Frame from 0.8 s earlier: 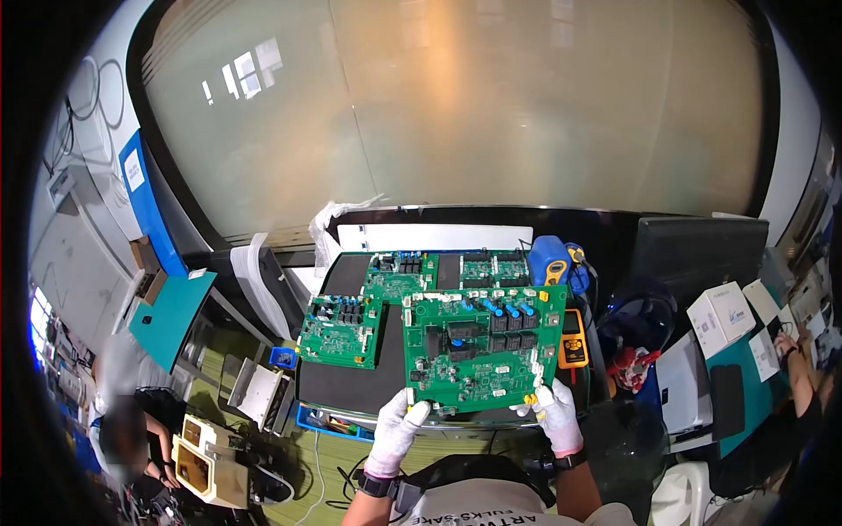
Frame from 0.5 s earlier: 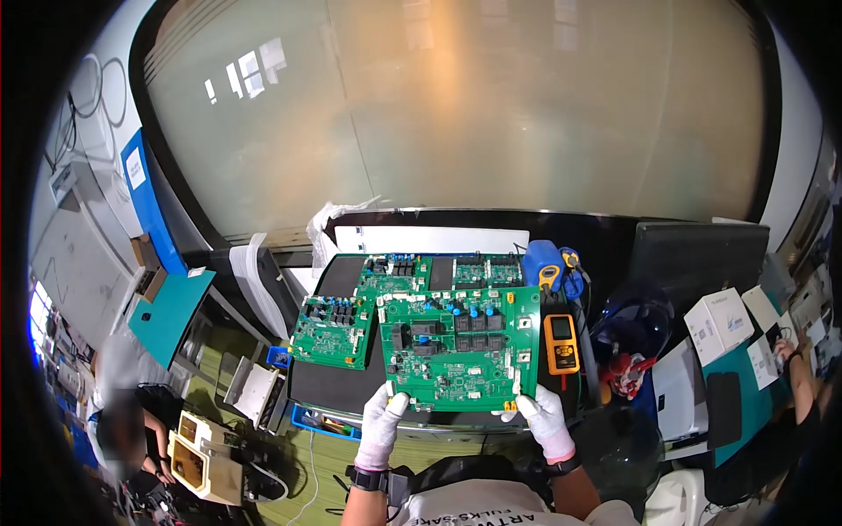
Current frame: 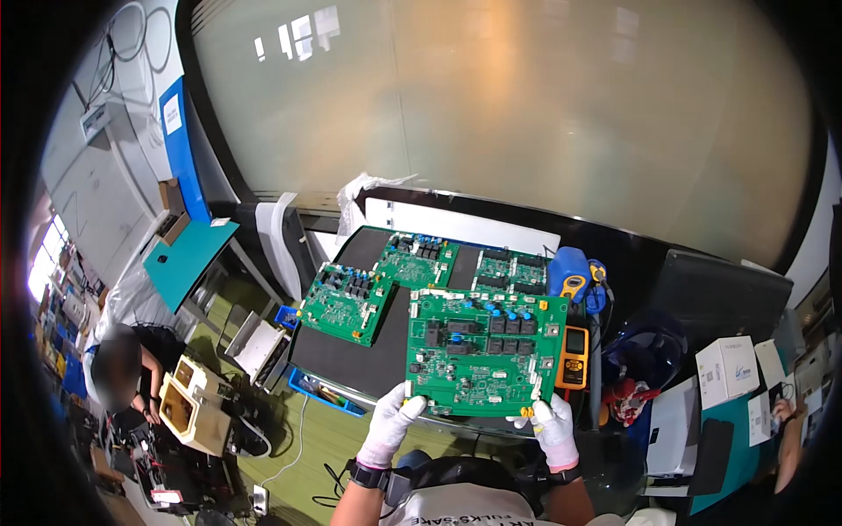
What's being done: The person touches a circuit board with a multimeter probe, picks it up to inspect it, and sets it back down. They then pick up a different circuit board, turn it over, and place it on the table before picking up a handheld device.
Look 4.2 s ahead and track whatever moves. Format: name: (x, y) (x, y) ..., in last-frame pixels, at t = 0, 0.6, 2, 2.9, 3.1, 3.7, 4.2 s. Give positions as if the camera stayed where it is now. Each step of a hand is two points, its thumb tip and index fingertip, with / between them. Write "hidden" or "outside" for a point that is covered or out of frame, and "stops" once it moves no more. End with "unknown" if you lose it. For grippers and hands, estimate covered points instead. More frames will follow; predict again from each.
large green circuit board: (483, 354) (430, 342) (431, 342) (404, 335) (379, 326) (341, 287) (346, 294)
left hand: (421, 398)/(426, 383) (368, 372)/(375, 369) (380, 339)/(392, 330) (349, 341)/(355, 328) (332, 329)/(337, 319) (309, 280)/(313, 268) (312, 286)/(315, 275)
right hand: (534, 404)/(522, 391) (473, 393)/(466, 383) (453, 405)/(451, 394) (448, 376)/(457, 348) (423, 359)/(429, 334) (374, 301)/(375, 295) (378, 312)/(382, 305)

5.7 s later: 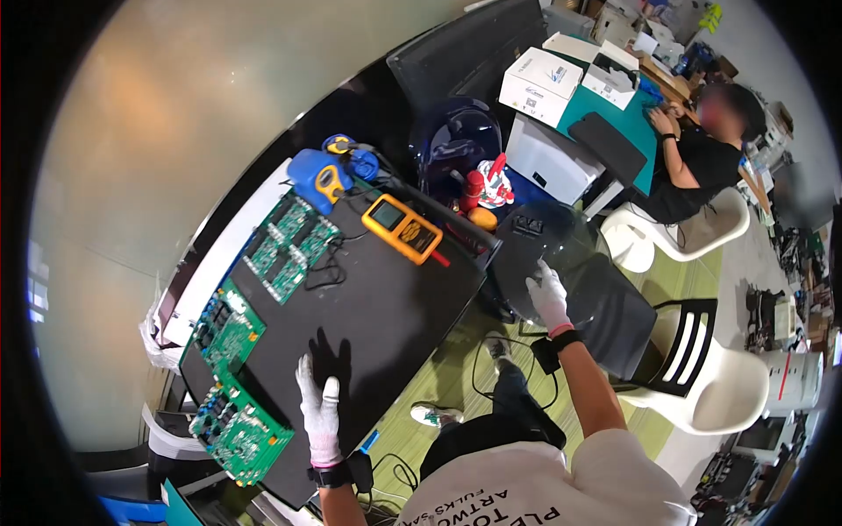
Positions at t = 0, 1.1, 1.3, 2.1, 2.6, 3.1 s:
small black handheld device: (528, 225) (519, 222) (519, 207) (321, 318) (320, 307) (316, 308)
left hand: (332, 382)/(303, 358) (368, 368)/(318, 356) (370, 364)/(320, 352) (331, 325)/(311, 312) (286, 321)/(284, 312) (330, 310)/(309, 307)
right hand: (525, 281)/(537, 260) (529, 237)/(530, 212) (527, 224)/(523, 192) (329, 336)/(298, 289) (337, 322)/(307, 266) (339, 322)/(300, 274)

